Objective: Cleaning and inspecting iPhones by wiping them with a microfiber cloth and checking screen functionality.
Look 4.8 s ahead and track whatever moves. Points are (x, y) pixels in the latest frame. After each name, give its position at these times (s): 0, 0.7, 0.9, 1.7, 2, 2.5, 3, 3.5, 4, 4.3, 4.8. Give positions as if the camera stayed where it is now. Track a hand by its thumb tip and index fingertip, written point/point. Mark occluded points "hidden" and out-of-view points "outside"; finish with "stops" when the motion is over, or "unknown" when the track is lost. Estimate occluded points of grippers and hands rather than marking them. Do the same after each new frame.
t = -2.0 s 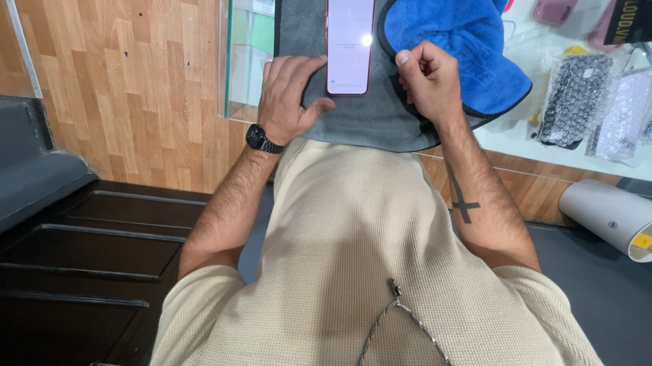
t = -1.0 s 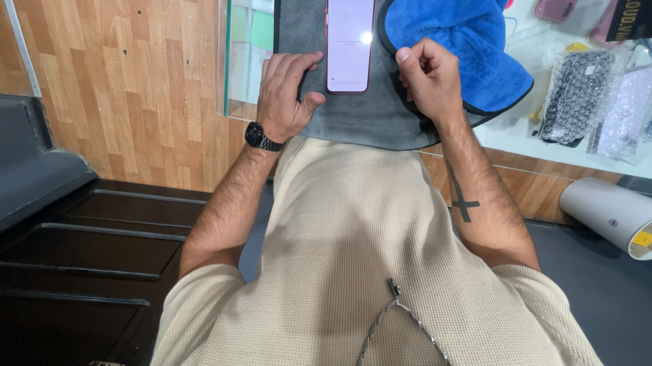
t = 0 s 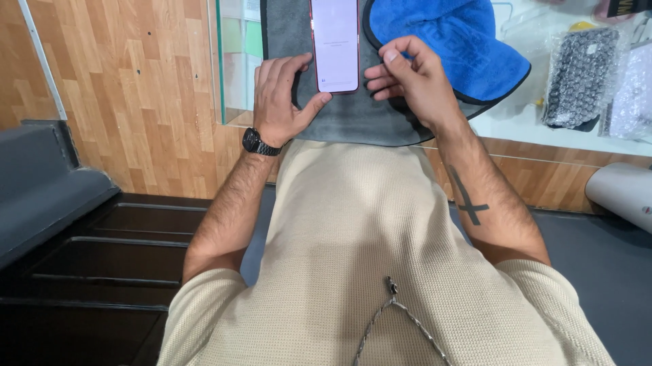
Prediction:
left hand: (329, 96)/(309, 58) (319, 101)/outside (328, 102)/outside (330, 96)/outside (330, 98)/outside (333, 100)/outside (332, 102)/outside (325, 98)/outside (317, 103)/(300, 33) (315, 104)/(298, 38) (313, 103)/(300, 43)
right hand: (388, 51)/(383, 56) (392, 78)/(381, 76) (393, 78)/(381, 76) (390, 78)/(378, 74) (396, 78)/(381, 80) (397, 78)/(382, 82) (395, 79)/(379, 80) (390, 82)/(379, 78) (365, 84)/(362, 81) (363, 82)/(360, 82) (366, 78)/(362, 78)

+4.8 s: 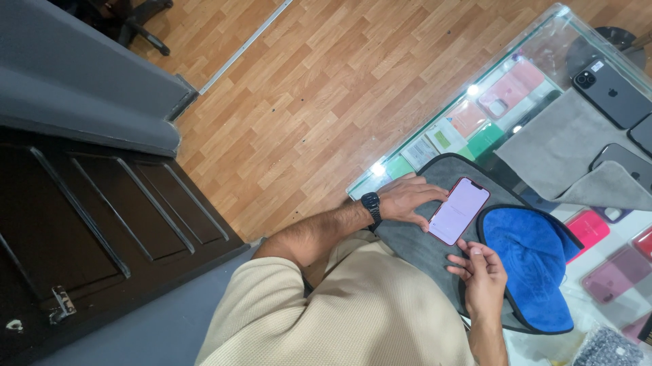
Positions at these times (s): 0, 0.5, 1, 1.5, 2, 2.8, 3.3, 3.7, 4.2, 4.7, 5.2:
left hand: (428, 233)/(447, 198) (430, 231)/(445, 202) (429, 232)/(444, 203) (431, 232)/(444, 202) (432, 235)/(444, 202) (446, 230)/(456, 200) stops
right hand: (476, 248)/(470, 246) (477, 246)/(472, 245) (479, 246)/(472, 245) (479, 247)/(473, 244) (478, 248)/(474, 243) (488, 246)/(482, 242) (486, 246)/(480, 241) (483, 244)/(479, 240) (485, 244)/(481, 238) (469, 246)/(476, 230) (463, 246)/(476, 233)

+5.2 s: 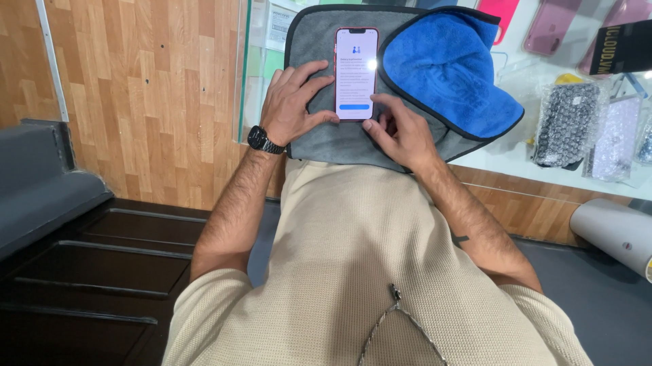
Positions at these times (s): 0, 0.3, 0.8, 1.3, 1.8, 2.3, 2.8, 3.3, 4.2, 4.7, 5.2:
left hand: (342, 120)/(332, 77) (343, 120)/(332, 76) (343, 120)/(332, 76) (342, 119)/(332, 76) (340, 124)/(331, 81) (339, 126)/(328, 88) (344, 127)/(333, 77) (342, 125)/(332, 78) (343, 125)/(332, 77) (343, 125)/(332, 79) (336, 133)/(325, 87)
right hand: (368, 124)/(373, 99) (374, 113)/(380, 85) (363, 133)/(363, 108) (371, 117)/(377, 89) (374, 115)/(377, 86) (370, 120)/(374, 94) (374, 113)/(376, 85) (360, 135)/(358, 113) (373, 111)/(377, 82) (357, 135)/(353, 113) (353, 144)/(347, 121)

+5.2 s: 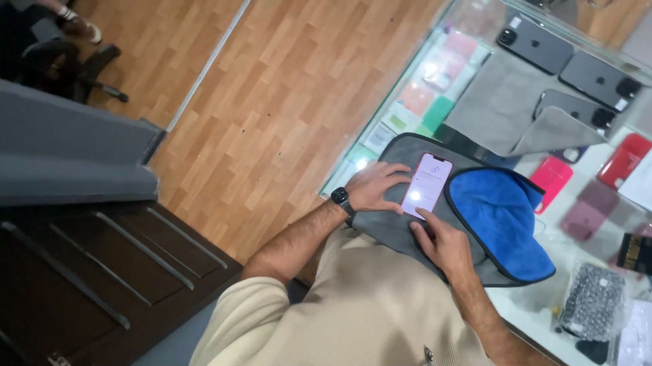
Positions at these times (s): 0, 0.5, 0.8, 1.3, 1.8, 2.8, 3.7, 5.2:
right hand: (414, 228)/(416, 210) (412, 231)/(412, 215) (413, 231)/(416, 214) (420, 221)/(426, 206) (429, 220)/(434, 201) (431, 211)/(451, 190) (416, 226)/(425, 208) (434, 212)/(450, 193)

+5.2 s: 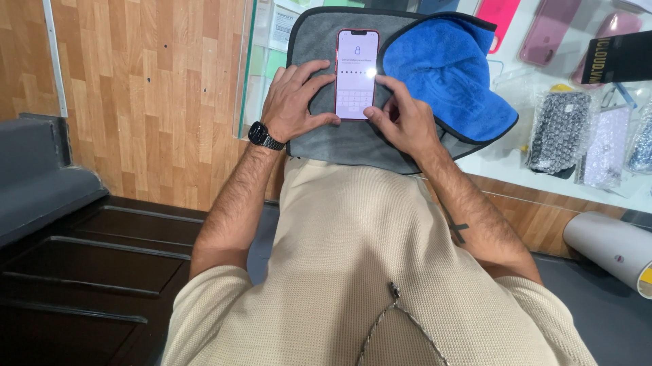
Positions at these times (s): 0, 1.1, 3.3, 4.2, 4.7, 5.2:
left hand: (341, 123)/(334, 75) (342, 122)/(334, 75) (311, 112)/(307, 84) (336, 149)/(334, 98) (341, 149)/(332, 98) (356, 140)/(336, 89)

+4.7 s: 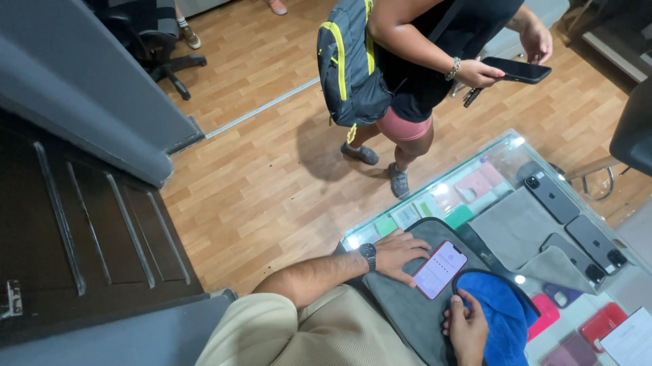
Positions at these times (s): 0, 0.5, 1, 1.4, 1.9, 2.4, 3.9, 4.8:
left hand: (414, 287)/(429, 257) (428, 289)/(436, 255) stops
right hand: (456, 297)/(457, 291) (466, 296)/(464, 289) (482, 295)/(482, 287) (467, 294)/(473, 283) (450, 288)/(447, 281) (460, 288)/(458, 281) (459, 278)/(458, 268) (460, 278)/(464, 266)

